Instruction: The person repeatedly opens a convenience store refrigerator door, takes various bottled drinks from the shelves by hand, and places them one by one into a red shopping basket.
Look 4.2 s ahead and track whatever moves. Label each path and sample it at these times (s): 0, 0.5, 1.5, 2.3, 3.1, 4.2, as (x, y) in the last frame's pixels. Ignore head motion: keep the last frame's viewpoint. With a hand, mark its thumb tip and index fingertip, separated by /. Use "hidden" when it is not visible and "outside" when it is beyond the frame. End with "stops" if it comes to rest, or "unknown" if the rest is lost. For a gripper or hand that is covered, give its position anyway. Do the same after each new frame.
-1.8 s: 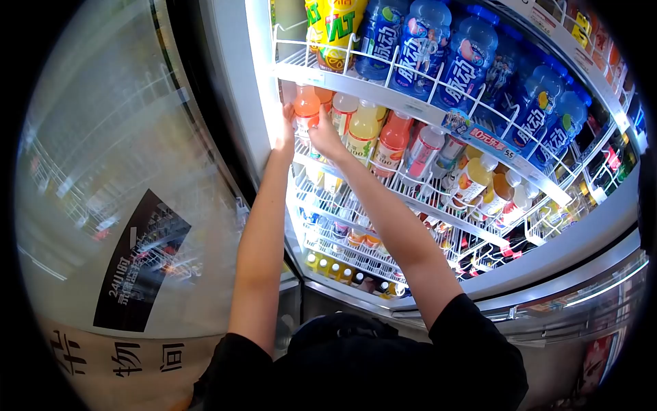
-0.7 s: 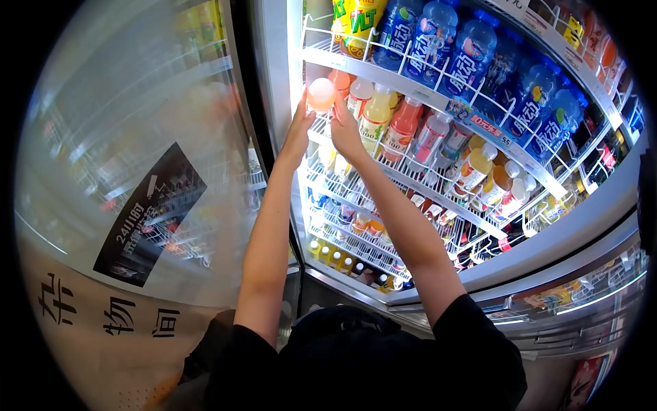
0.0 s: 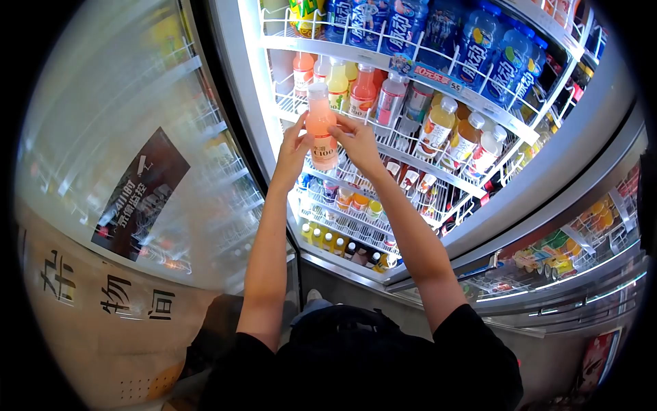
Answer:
peach-colored C100 drink bottle: (322, 128) (400, 195) (440, 316) (489, 407) outside outside
left hand: (312, 133)/(305, 113) (394, 203)/(384, 171) (431, 313)/(441, 286) (486, 402)/(495, 391) outside outside
right hand: (330, 130)/(333, 115) (411, 190)/(405, 178) (442, 326)/(455, 305) outside/(495, 402) outside outside

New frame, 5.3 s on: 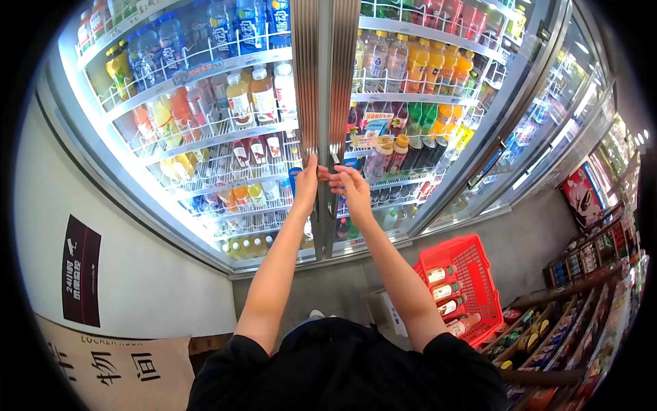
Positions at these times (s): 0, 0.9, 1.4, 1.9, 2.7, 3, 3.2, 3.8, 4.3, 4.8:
glass refrigerator door: (200, 144) (213, 192) (276, 347) (227, 394) (142, 401) (99, 385) (93, 291) stops
left hand: (313, 157)/(326, 172) (320, 188)/(316, 212) (304, 291)/(299, 299) (302, 250)/(306, 244) (196, 355)/(200, 347) (158, 315)/(165, 307) (145, 275)/(153, 270) (141, 205)/(151, 202) (136, 164)/(144, 160) (137, 133)/(147, 127)
right hand: (343, 174)/(336, 168) (365, 203)/(355, 198) (357, 244)/(343, 239) (352, 248)/(337, 243) (251, 273)/(238, 270) (207, 260)/(197, 258) (203, 243)/(195, 242) (187, 185)/(181, 187) (195, 143)/(191, 144) (170, 120)/(170, 118)

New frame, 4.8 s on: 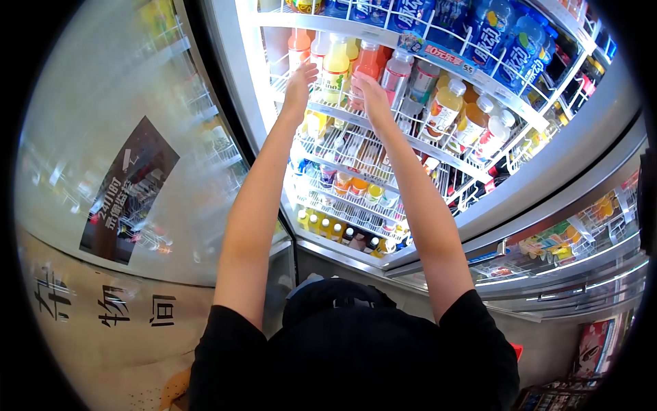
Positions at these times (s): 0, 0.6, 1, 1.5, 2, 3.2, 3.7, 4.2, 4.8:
pale yellow C100 drink bottle: (335, 68) (334, 68) (326, 67) (337, 67) (347, 134) (430, 279) (455, 345) (491, 394) outside
left hand: (303, 65)/(317, 66) (316, 52)/(331, 60) (309, 64)/(315, 57) (329, 85)/(321, 59) (344, 142)/(334, 116) (412, 286)/(418, 261) (441, 353)/(453, 327) (480, 401)/(493, 380) outside/(488, 404)
right hand: (361, 80)/(355, 75) (342, 73)/(343, 66) (337, 79)/(338, 71) (353, 85)/(352, 69) (357, 161)/(369, 125) (419, 307)/(449, 276) (447, 363)/(469, 344) (481, 403)/(496, 393) outside

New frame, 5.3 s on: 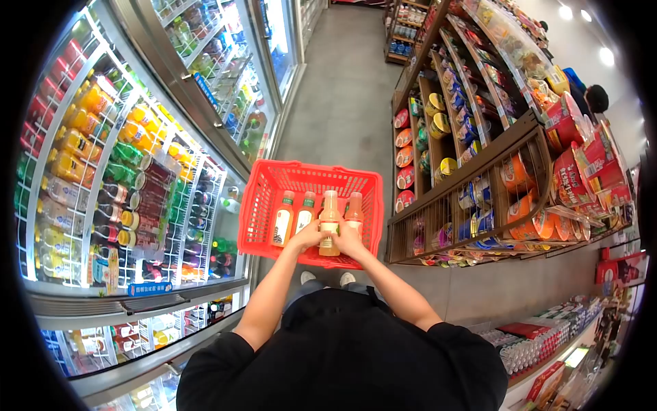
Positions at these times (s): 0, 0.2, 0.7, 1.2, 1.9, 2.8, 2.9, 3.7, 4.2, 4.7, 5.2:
left hand: (332, 231)/(330, 222) (332, 232)/(330, 225) (335, 229)/(331, 222) (282, 217)/(284, 211) (137, 341)/(136, 336) (124, 329)/(140, 337) (132, 336)/(148, 343) outside outside outside outside
right hand: (334, 231)/(337, 216) (331, 234)/(335, 221) (332, 235)/(336, 229) (324, 205)/(315, 203) (153, 298)/(150, 299) (159, 326)/(157, 327) (158, 323)/(157, 325) (204, 373)/(196, 374) (189, 399)/(183, 401) outside outside

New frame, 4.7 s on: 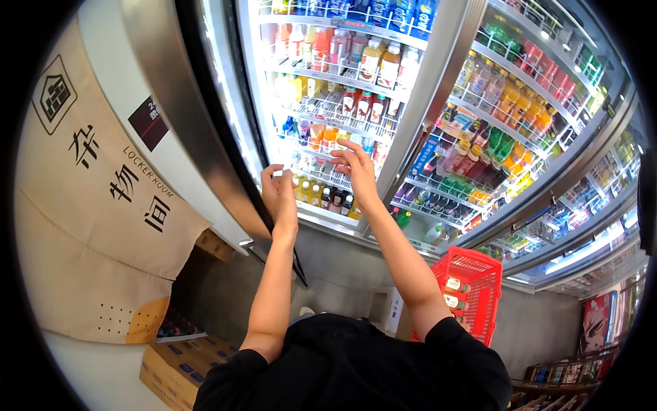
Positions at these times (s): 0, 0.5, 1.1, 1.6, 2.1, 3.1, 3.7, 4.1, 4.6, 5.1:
glass refrigerator door: (216, 128) (171, 109) (149, 145) stops
red-pink C100 drink bottle: (320, 48) (320, 48) (320, 48) (320, 48) (320, 48) (321, 49) (317, 44) (315, 49) (333, 81) (359, 119)
left hand: (288, 172)/(284, 168) (296, 125)/(302, 129) (265, 113)/(271, 116) (297, 75)/(300, 80) (298, 61)/(301, 63) (311, 42)/(316, 42) (310, 48)/(309, 39) (308, 50)/(306, 42) (324, 77)/(326, 74) (348, 121)/(352, 113)
right hand: (347, 152)/(338, 142) (322, 138)/(315, 130) (340, 94)/(333, 90) (343, 79)/(337, 78) (329, 64)/(327, 62) (319, 52)/(320, 50) (317, 54)/(325, 42) (316, 60)/(322, 48) (340, 85)/(345, 75) (372, 121)/(374, 112)

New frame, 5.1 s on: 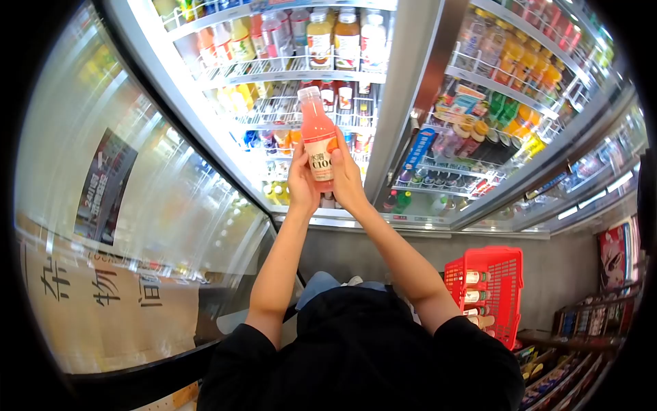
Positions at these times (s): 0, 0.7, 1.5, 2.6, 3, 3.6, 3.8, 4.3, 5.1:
glass refrigerator door: (113, 211) (113, 211) (113, 211) (113, 211) (113, 211) (113, 211) (113, 211) (113, 211) (289, 92)
red-pink C100 drink bottle: (319, 142) (392, 217) (501, 288) (494, 304) (486, 306) stops
left hand: (304, 154)/(308, 135) (377, 243)/(380, 209) (487, 302)/(495, 276) (488, 311)/(494, 301) (477, 310)/(478, 304) (497, 297)/(499, 293) (512, 291)/(514, 290) (481, 244)/(484, 240) (392, 115)/(402, 134)
right hand: (337, 151)/(338, 128) (407, 235)/(413, 213) (505, 304)/(512, 291) (487, 310)/(490, 311) (480, 309)/(483, 310) (501, 321)/(503, 317) (511, 322)/(513, 316) (516, 273)/(514, 263) (441, 162)/(430, 153)

